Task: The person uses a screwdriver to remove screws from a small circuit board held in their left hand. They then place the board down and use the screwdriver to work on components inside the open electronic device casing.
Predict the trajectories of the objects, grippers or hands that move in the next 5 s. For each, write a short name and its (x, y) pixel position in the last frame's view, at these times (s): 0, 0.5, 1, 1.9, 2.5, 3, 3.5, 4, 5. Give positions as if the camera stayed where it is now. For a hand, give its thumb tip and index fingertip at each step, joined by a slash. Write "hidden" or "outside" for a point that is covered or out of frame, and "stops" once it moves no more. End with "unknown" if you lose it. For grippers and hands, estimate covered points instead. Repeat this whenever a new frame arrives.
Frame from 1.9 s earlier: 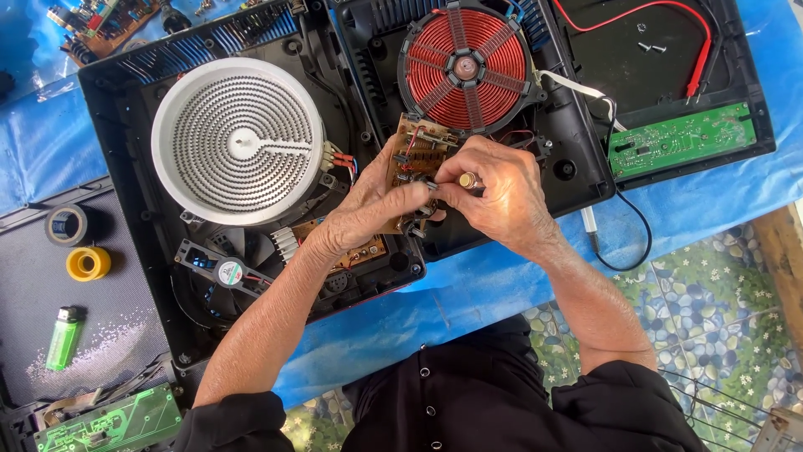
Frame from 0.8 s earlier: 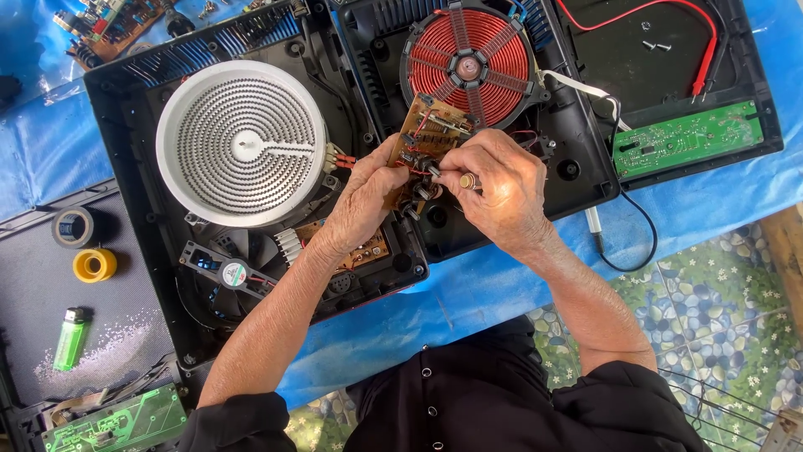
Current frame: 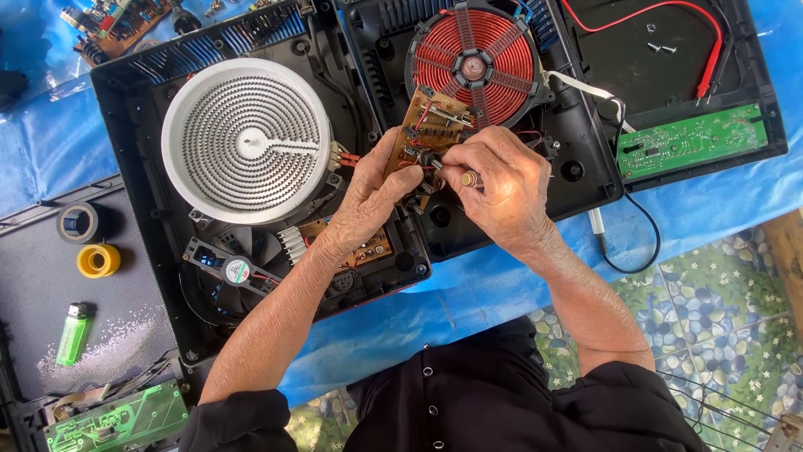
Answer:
brown circuit board with three knobs: (424, 146) (422, 145) (418, 145) (394, 132) (385, 129) (399, 133) (424, 121) (396, 132) (340, 162)
clear screwdriver with brass cap: (452, 171) (450, 171) (445, 171) (462, 169) (412, 165) (449, 122) (482, 100) (456, 97) (522, 157)
left hand: (419, 167)/(416, 113) (408, 169)/(418, 119) (411, 156)/(407, 112) (384, 128)/(393, 92) (360, 129)/(373, 101) (362, 133)/(388, 116) (341, 129)/(387, 114) (322, 130)/(418, 106) (272, 145)/(338, 113)
right hand: (441, 155)/(448, 159) (439, 155)/(445, 156) (430, 154)/(436, 160) (430, 152)/(434, 144) (392, 149)/(411, 154) (421, 103)/(438, 120) (440, 74)/(463, 96) (399, 88)/(425, 106) (502, 162)/(495, 147)

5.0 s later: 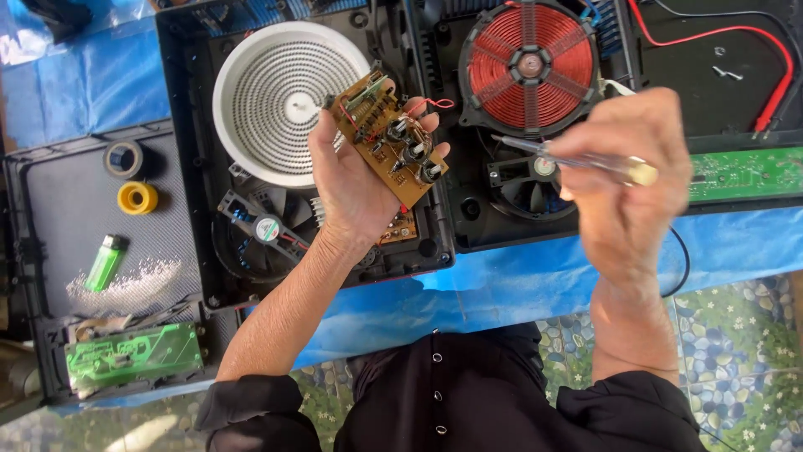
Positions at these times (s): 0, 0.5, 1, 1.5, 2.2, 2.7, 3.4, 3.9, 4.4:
brown circuit board with three knobs: (389, 138) (354, 158) (363, 135) (388, 131) (374, 159) (363, 193) (341, 191) (343, 186) (354, 185)
clear screwdriver with brass cap: (580, 158) (442, 195) (412, 150) (409, 149) (413, 169) (389, 236) (402, 228) (407, 206) (400, 203)
left hand: (328, 111)/(396, 89) (294, 142)/(367, 103) (304, 109)/(369, 82) (329, 112)/(387, 82) (313, 139)/(369, 110) (307, 171)/(364, 147) (282, 189)/(344, 144) (283, 183)/(343, 142) (298, 182)/(357, 142)
right hand: (559, 160)/(552, 145) (435, 209)/(434, 194) (403, 159)/(423, 125) (397, 138)/(418, 113) (400, 173)/(430, 139) (375, 254)/(381, 217) (384, 251)/(396, 216) (389, 221)/(401, 186) (380, 214)/(389, 191)

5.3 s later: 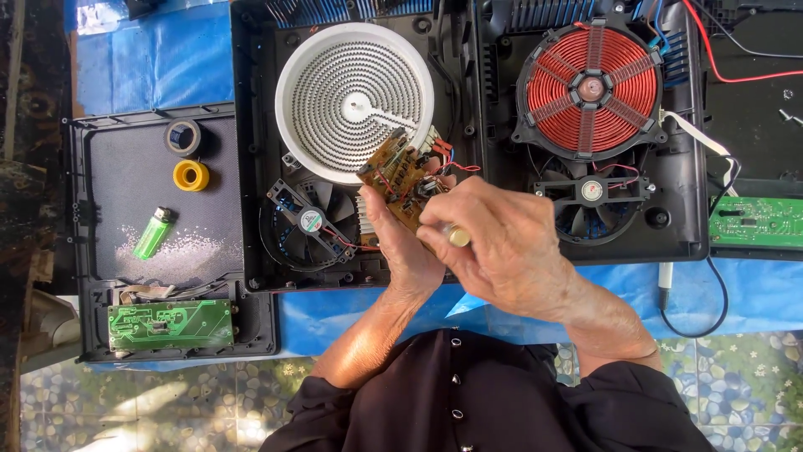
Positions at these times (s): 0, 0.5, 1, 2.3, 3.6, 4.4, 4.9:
brown circuit board with three knobs: (408, 186) (411, 185) (414, 195) (404, 199) (421, 192) (425, 197) (424, 199)
clear screwdriver with brass cap: (449, 231) (426, 257) (492, 229) (405, 312) (471, 299) stops
left hand: (362, 187)/(413, 155) (360, 188)/(407, 155) (358, 185)/(425, 155) (358, 187)/(414, 157) (364, 178)/(435, 144) (370, 188)/(433, 156) (370, 187)/(430, 155)
right hand: (420, 227)/(432, 218) (416, 238)/(412, 234) (464, 236)/(480, 218) (412, 304)/(395, 279) (458, 327)/(469, 324) (460, 330)/(471, 315) (465, 326)/(472, 311)

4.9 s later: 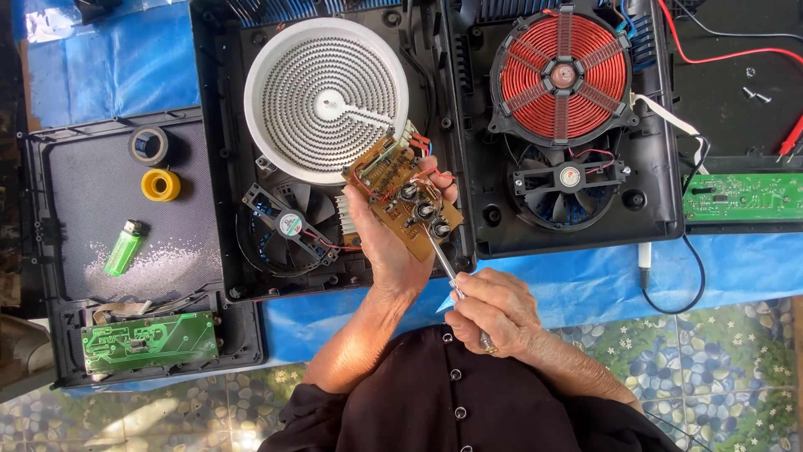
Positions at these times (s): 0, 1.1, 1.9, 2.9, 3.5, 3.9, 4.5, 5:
brown circuit board with three knobs: (403, 196) (419, 201) (434, 170) (310, 135) (205, 4) (211, 8) (210, 4) (180, 19)
clear screwdriver with brass cap: (458, 290) (504, 283) (540, 229) (532, 208) (542, 215) (541, 221) (542, 218) (550, 214)
left hand: (347, 187)/(406, 151) (357, 191)/(421, 154) (377, 179)/(400, 161) (245, 146)/(268, 142) (154, 18)/(161, 20) (171, 33)/(175, 43) (178, 41)/(180, 50) (145, 44)/(142, 63)
right hand: (451, 320)/(458, 305) (468, 265)/(482, 224) (504, 203)/(488, 178) (496, 187)/(487, 151) (536, 174)/(525, 171) (537, 180)/(525, 180) (539, 178)/(528, 178) (547, 177)/(536, 177)

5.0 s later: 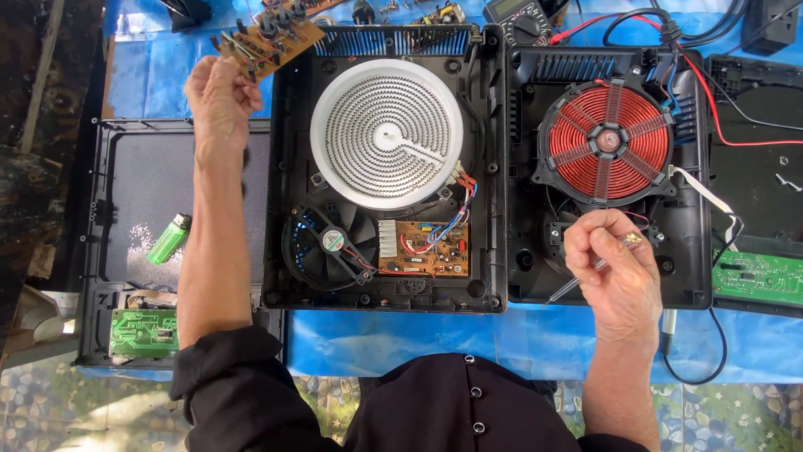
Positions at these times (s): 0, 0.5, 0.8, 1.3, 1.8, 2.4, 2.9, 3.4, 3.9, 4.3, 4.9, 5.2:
brown circuit board with three knobs: (270, 41) (203, 142) (218, 179) (219, 192) (265, 177) (307, 105) (348, 104) (348, 105) (350, 104) (350, 94) (262, 96) (202, 163)
clear screwdriver with brass cap: (592, 269) (590, 273) (584, 276) (583, 279) (592, 283) (586, 286) (584, 287) (582, 290) (581, 291) (585, 291) (582, 296) (575, 293)
left hand: (235, 58)/(229, 74) (172, 178)/(173, 182) (195, 220)/(194, 224) (198, 240)/(201, 251) (229, 205)/(232, 212) (259, 117)/(259, 121) (305, 101)/(304, 109) (294, 104)/(301, 116) (357, 133)/(341, 70) (348, 119)/(332, 77) (264, 127)/(228, 93) (217, 190)/(178, 175)
right hand: (593, 233)/(583, 231) (591, 236)/(586, 233) (589, 237)/(584, 234) (588, 241)/(584, 237) (597, 244)/(594, 241) (592, 246)/(588, 243) (589, 250)/(586, 247) (587, 252)/(582, 252) (586, 253)/(582, 252) (592, 254)/(587, 253) (587, 256)/(584, 257) (576, 255)/(575, 256)

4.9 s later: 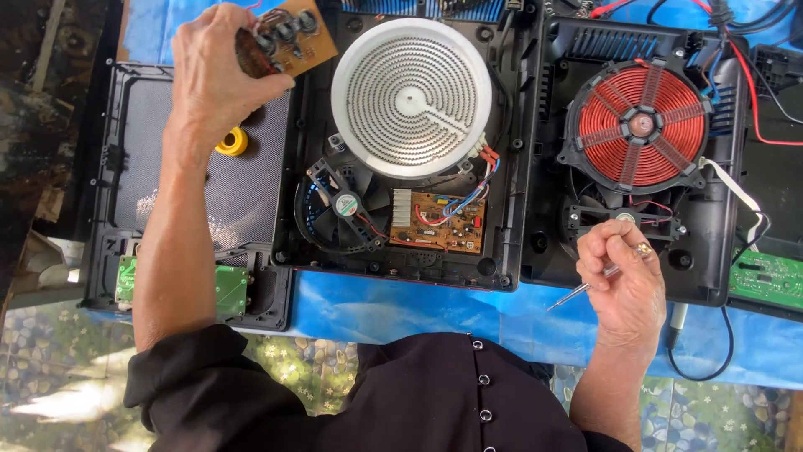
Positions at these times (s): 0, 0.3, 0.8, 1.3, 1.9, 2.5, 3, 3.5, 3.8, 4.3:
brown circuit board with three knobs: (286, 44) (219, 112) (245, 183) (236, 62) (273, 11) (279, 20) stops
clear screwdriver with brass cap: (598, 279) (590, 275) (583, 275) (578, 278) (596, 283) (597, 292) (614, 317) (624, 374) (636, 347) (596, 289)
left hand: (285, 79)/(251, 38) (232, 142)/(193, 123) (263, 202)/(222, 193) (251, 93)/(209, 88) (298, 17)/(256, 22) (337, 106)/(321, 88) (559, 358)/(558, 315) (560, 294)/(567, 300) (575, 285)/(577, 279) (568, 306)/(540, 272)
right hand: (608, 239)/(605, 239) (596, 237)/(595, 238) (589, 236)/(586, 234) (586, 239)/(583, 236) (604, 247)/(600, 244) (606, 251)/(604, 251) (618, 298)/(613, 304) (589, 379)/(584, 353) (597, 322)/(594, 333) (578, 317)/(574, 294)

